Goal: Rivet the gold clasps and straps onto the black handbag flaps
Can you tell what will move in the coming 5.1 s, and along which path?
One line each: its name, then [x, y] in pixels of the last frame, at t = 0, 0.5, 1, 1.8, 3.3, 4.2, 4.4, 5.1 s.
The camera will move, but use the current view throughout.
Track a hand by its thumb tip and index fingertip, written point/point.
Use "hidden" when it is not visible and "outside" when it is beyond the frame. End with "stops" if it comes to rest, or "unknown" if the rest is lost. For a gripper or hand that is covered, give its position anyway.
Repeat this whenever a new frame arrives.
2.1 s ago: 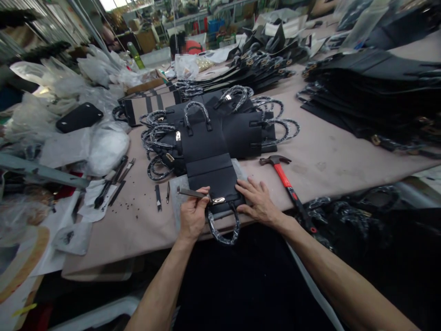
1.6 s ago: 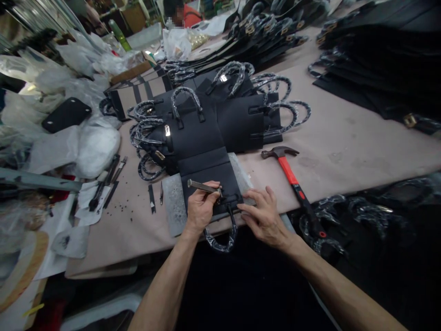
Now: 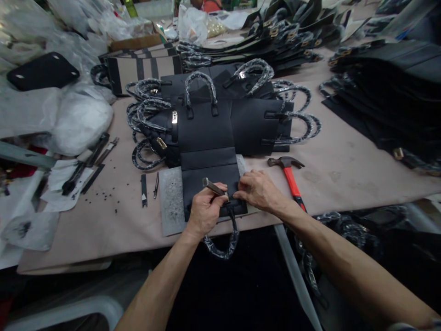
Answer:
red-handled claw hammer: [294, 188] [294, 188] [294, 188] [294, 188] [294, 188] [304, 198] [372, 169] outside
silver two-pronged punch: [215, 188] [214, 188] [214, 188] [220, 191] [235, 195] [240, 194] stops
left hand: [224, 195]/[227, 192] [224, 194]/[227, 191] [225, 194]/[228, 190] [233, 199]/[234, 194] [239, 200]/[244, 196] [237, 203]/[243, 199] stops
right hand: [234, 194]/[243, 192] [237, 192]/[242, 190] [235, 193]/[241, 189] [251, 206]/[247, 197] [252, 209]/[246, 198] [298, 190]/[300, 199] [348, 200]/[340, 215] [374, 256]/[370, 267]

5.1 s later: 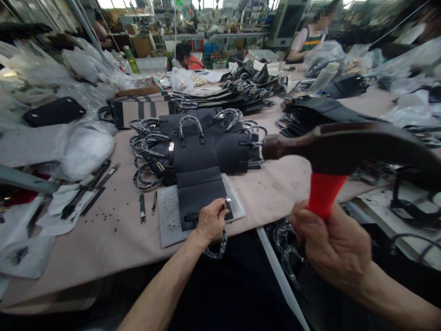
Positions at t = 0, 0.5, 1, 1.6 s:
red-handled claw hammer: [326, 191] [269, 198] [273, 200] [273, 200]
silver two-pronged punch: [227, 203] [227, 206] [227, 205] [170, 189]
left hand: [225, 212]/[229, 211] [226, 213]/[228, 212] [227, 211]/[231, 207] [181, 189]/[178, 191]
right hand: [285, 217]/[292, 228] [270, 203]/[274, 213] [227, 216]/[221, 202] [227, 217]/[223, 202]

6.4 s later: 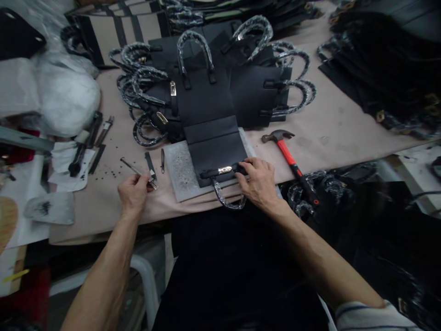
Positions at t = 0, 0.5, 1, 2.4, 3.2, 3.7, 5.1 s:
dark flat steel punch: [150, 165] [150, 165] [150, 165] [150, 165] [150, 165] [150, 165] [206, 167]
left hand: [148, 173]/[148, 179] [189, 174]/[186, 171] [210, 175]/[211, 176] [151, 168]/[151, 165] [137, 171]/[137, 169] [151, 171]/[146, 173] [213, 169]/[211, 166]

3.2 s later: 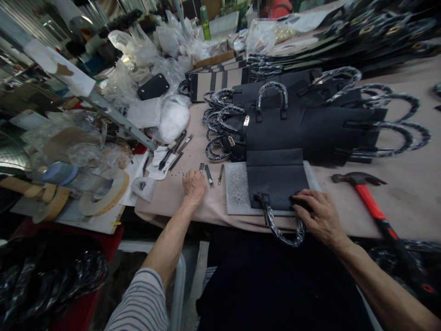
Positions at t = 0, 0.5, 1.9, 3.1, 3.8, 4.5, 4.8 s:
dark flat steel punch: [209, 175] [209, 175] [266, 189] [261, 186] [262, 189] [266, 188] [266, 188]
left hand: [202, 177]/[202, 175] [210, 179]/[207, 180] [273, 193]/[271, 190] [273, 190]/[261, 185] [271, 193]/[267, 189] [273, 193]/[272, 190] [273, 193]/[272, 189]

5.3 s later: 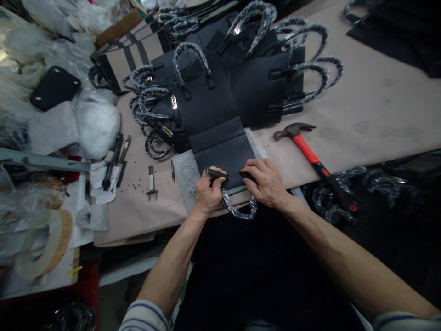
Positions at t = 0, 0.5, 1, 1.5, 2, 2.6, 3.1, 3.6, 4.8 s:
red-handled claw hammer: [312, 156] [312, 156] [312, 156] [310, 156] [307, 147] [300, 128] [266, 175] [293, 161] [300, 163]
dark flat steel punch: [216, 173] [215, 173] [221, 172] [222, 172] [219, 170] [224, 170] [225, 172] [225, 173] [218, 177]
right hand: [244, 179]/[241, 173] [244, 180]/[241, 173] [244, 179]/[241, 173] [304, 162]/[310, 155] unknown

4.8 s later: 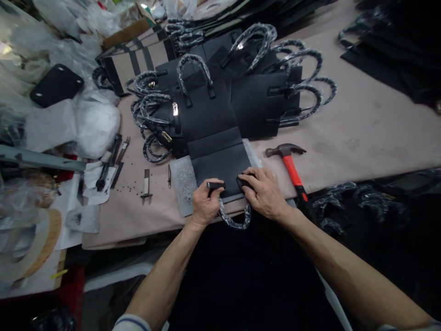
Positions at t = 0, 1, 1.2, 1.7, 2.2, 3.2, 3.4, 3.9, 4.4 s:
red-handled claw hammer: [295, 177] [295, 177] [295, 177] [295, 177] [295, 177] [304, 190] [321, 164] [392, 157] [293, 172]
dark flat steel punch: [215, 185] [210, 184] [215, 184] [219, 183] [221, 181] [228, 180] stops
left hand: [220, 186]/[222, 185] [217, 183]/[217, 181] [223, 185]/[224, 182] [226, 184]/[227, 182] stops
right hand: [245, 187]/[239, 178] [243, 187]/[239, 177] [243, 187]/[239, 177] [243, 186]/[240, 177] [243, 186]/[240, 177] [294, 193]/[300, 195] [312, 183]/[311, 193] [305, 194]/[310, 200] [290, 187]/[305, 198]

